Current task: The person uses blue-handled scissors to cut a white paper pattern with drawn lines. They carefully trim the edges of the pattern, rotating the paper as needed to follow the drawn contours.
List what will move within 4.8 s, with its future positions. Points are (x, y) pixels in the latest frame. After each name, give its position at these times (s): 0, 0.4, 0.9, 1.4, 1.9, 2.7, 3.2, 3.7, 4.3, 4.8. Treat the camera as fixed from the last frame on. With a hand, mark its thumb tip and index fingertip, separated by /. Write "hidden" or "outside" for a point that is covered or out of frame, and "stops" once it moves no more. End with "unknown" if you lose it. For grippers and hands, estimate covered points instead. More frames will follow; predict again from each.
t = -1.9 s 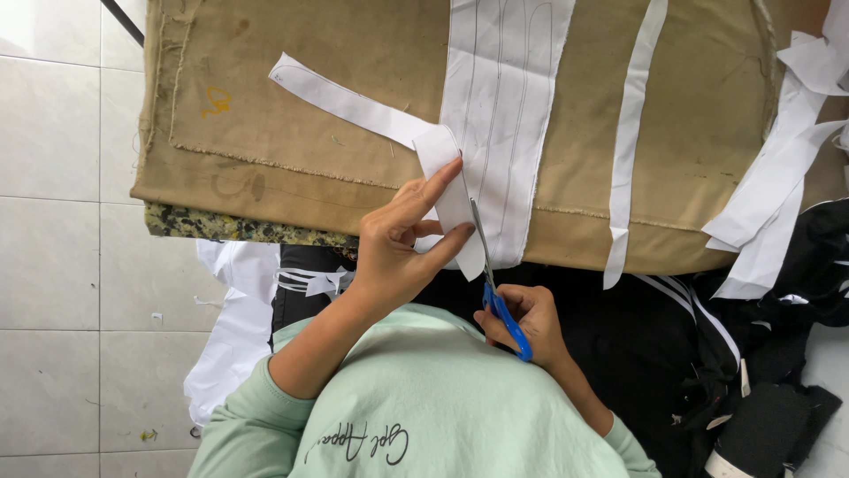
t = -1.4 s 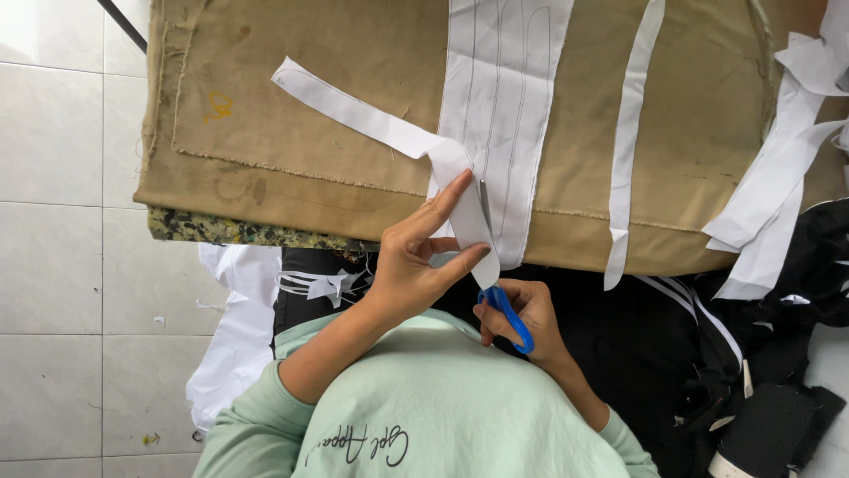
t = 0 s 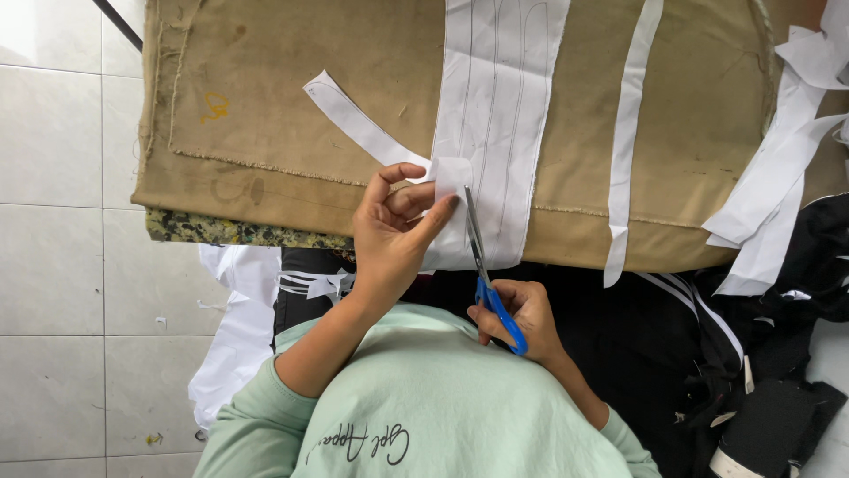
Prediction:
white pattern strip with curved outline: (448, 173) (448, 174) (445, 169) (447, 169) (447, 168) (447, 169) (445, 170) (434, 158) (423, 145) (433, 146)
left hand: (454, 203)/(424, 174) (465, 206)/(464, 188) (456, 199)/(453, 179) (458, 201)/(453, 181) (457, 202)/(450, 181) (455, 202)/(447, 180) (455, 204)/(447, 180) (434, 180)/(423, 154) (448, 208)/(432, 147) (457, 217)/(444, 159)

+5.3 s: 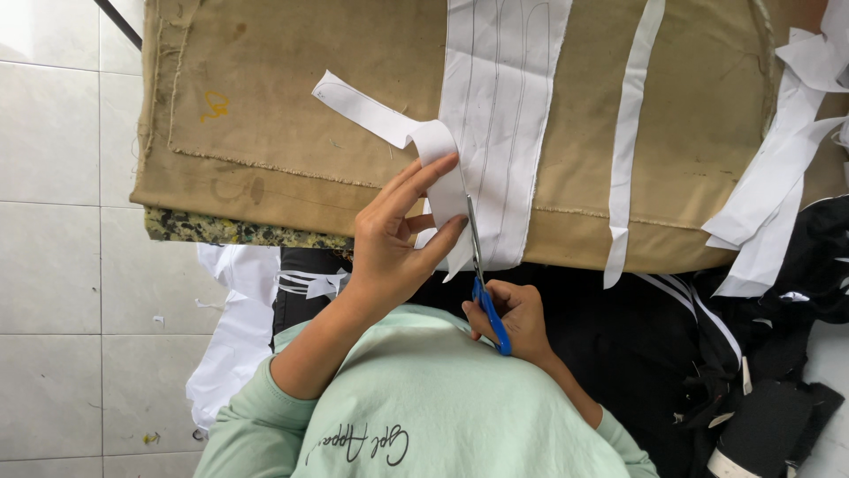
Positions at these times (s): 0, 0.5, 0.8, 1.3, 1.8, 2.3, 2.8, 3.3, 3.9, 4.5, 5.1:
white pattern strip with curved outline: (435, 146) (434, 148) (446, 160) (445, 160) (448, 163) (444, 163) (446, 170) (440, 176) (430, 172) (431, 175) (435, 181)
left hand: (459, 215)/(448, 159) (460, 218)/(449, 163) (469, 231)/(463, 176) (469, 232)/(458, 172) (470, 237)/(459, 175) (469, 239)/(455, 176) (473, 247)/(458, 181) (464, 231)/(428, 146) (452, 208)/(419, 136) (453, 212)/(422, 144) (450, 217)/(423, 151)

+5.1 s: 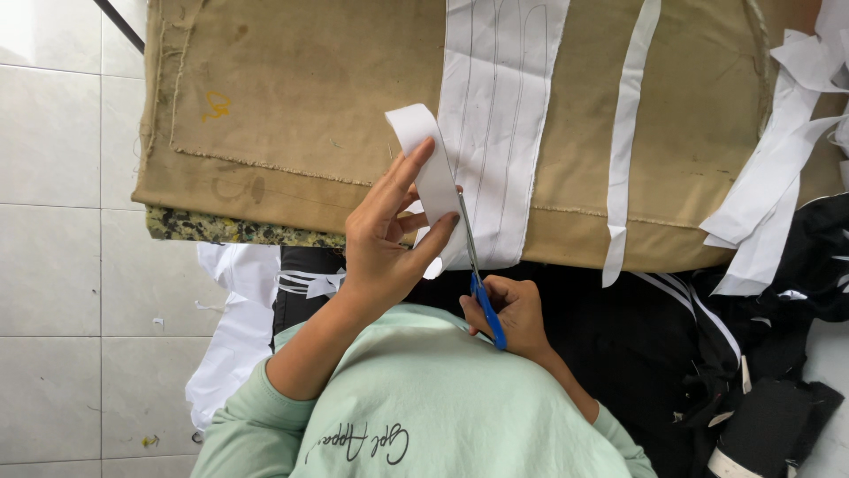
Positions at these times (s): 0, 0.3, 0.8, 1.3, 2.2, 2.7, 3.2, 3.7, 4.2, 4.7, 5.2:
blue-handled scissors: (474, 271) (474, 270) (474, 270) (525, 239) (385, 141) (378, 132) (447, 298) (524, 187) (436, 191) (449, 237) (520, 229)
white pattern strip with curved outline: (434, 178) (435, 180) (438, 190) (405, 180) (356, 180) (279, 180) (328, 165) (436, 220) (385, 216) (340, 178) (425, 197)
left hand: (449, 213)/(421, 148) (447, 216)/(421, 149) (452, 221)/(431, 156) (426, 215)/(389, 143) (381, 242)/(363, 189) (301, 203)/(258, 152) (351, 187)/(296, 118) (436, 271)/(440, 232) (388, 234)/(398, 186) (358, 217)/(313, 141) (430, 224)/(415, 162)
right hand: (458, 300)/(474, 316) (460, 301)/(474, 316) (459, 299)/(472, 317) (478, 276)/(490, 281) (396, 168)/(414, 171) (395, 159)/(412, 157) (458, 360)/(466, 340) (451, 238)/(473, 231) (433, 224)/(461, 218) (421, 287)/(436, 280) (440, 266)/(463, 259)

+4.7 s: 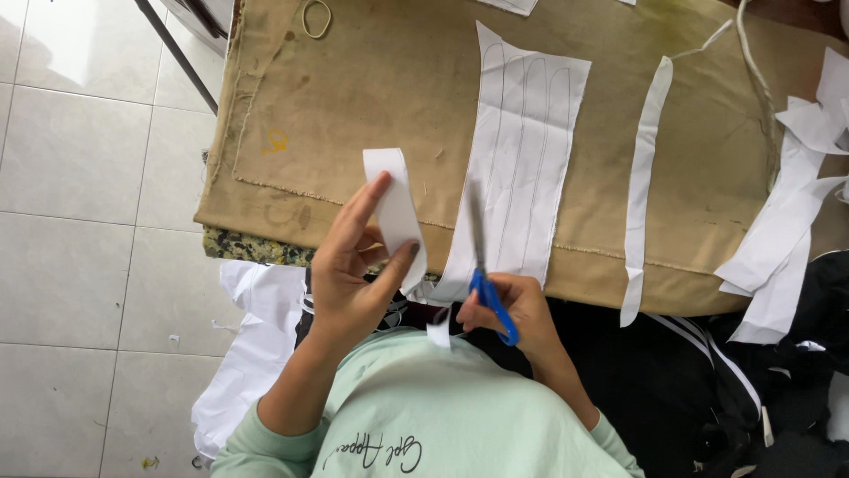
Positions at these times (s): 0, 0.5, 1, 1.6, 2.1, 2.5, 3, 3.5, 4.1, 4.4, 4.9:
blue-handled scissors: (480, 270) (547, 266) (525, 265) (487, 301) (489, 300) (492, 300) (493, 299) (492, 297) (491, 296) stops
white pattern strip with curved outline: (397, 212) (463, 232) (457, 225) (466, 225) (467, 226) (469, 226) (470, 226) (469, 225) (470, 228) (471, 253) (473, 243)
left hand: (408, 246)/(378, 180) (471, 257)/(461, 201) (459, 235)/(457, 187) (468, 236)/(455, 185) (473, 237)/(460, 185) (475, 236)/(461, 184) (476, 236)/(463, 185) (477, 236)/(465, 188) (479, 236)/(468, 188) (475, 227)/(461, 175) (472, 216)/(455, 166)
right hand: (451, 315)/(465, 309) (471, 296)/(492, 291) (468, 312)/(486, 301) (464, 351)/(478, 334) (465, 348)/(483, 336) (468, 346)/(485, 336) (469, 342)/(491, 338) (465, 332)/(495, 338) (469, 320)/(494, 338) stops

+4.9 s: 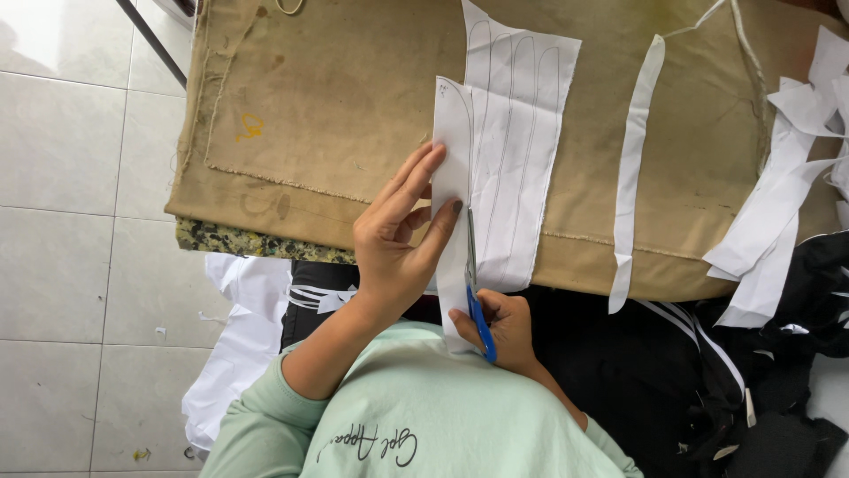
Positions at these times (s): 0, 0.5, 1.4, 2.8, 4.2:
left hand: (452, 204)/(433, 151) (459, 211)/(436, 162) (466, 220)/(443, 173) (475, 232)/(452, 182) (469, 211)/(451, 162)
right hand: (452, 311)/(476, 328) (449, 309)/(473, 322) (447, 304)/(464, 314) stops

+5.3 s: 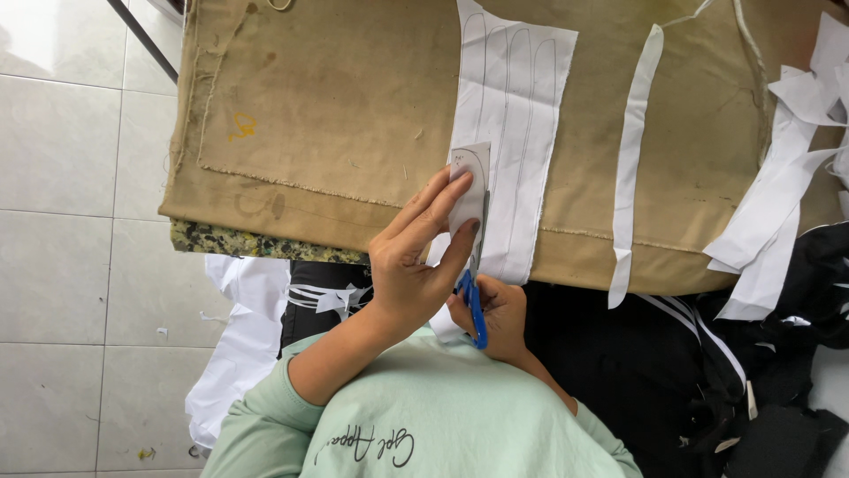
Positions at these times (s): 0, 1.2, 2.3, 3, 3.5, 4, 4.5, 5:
white pattern strip with curved outline: (464, 219) (475, 230) (473, 238) (470, 242) (461, 244) (459, 250) (453, 255) (443, 258)
left hand: (470, 220)/(465, 179) (480, 242)/(478, 193) (474, 252)/(480, 203) (469, 254)/(476, 203) (461, 257)/(472, 204) (459, 265)/(473, 210) (455, 275)/(468, 213) (446, 277)/(458, 214)

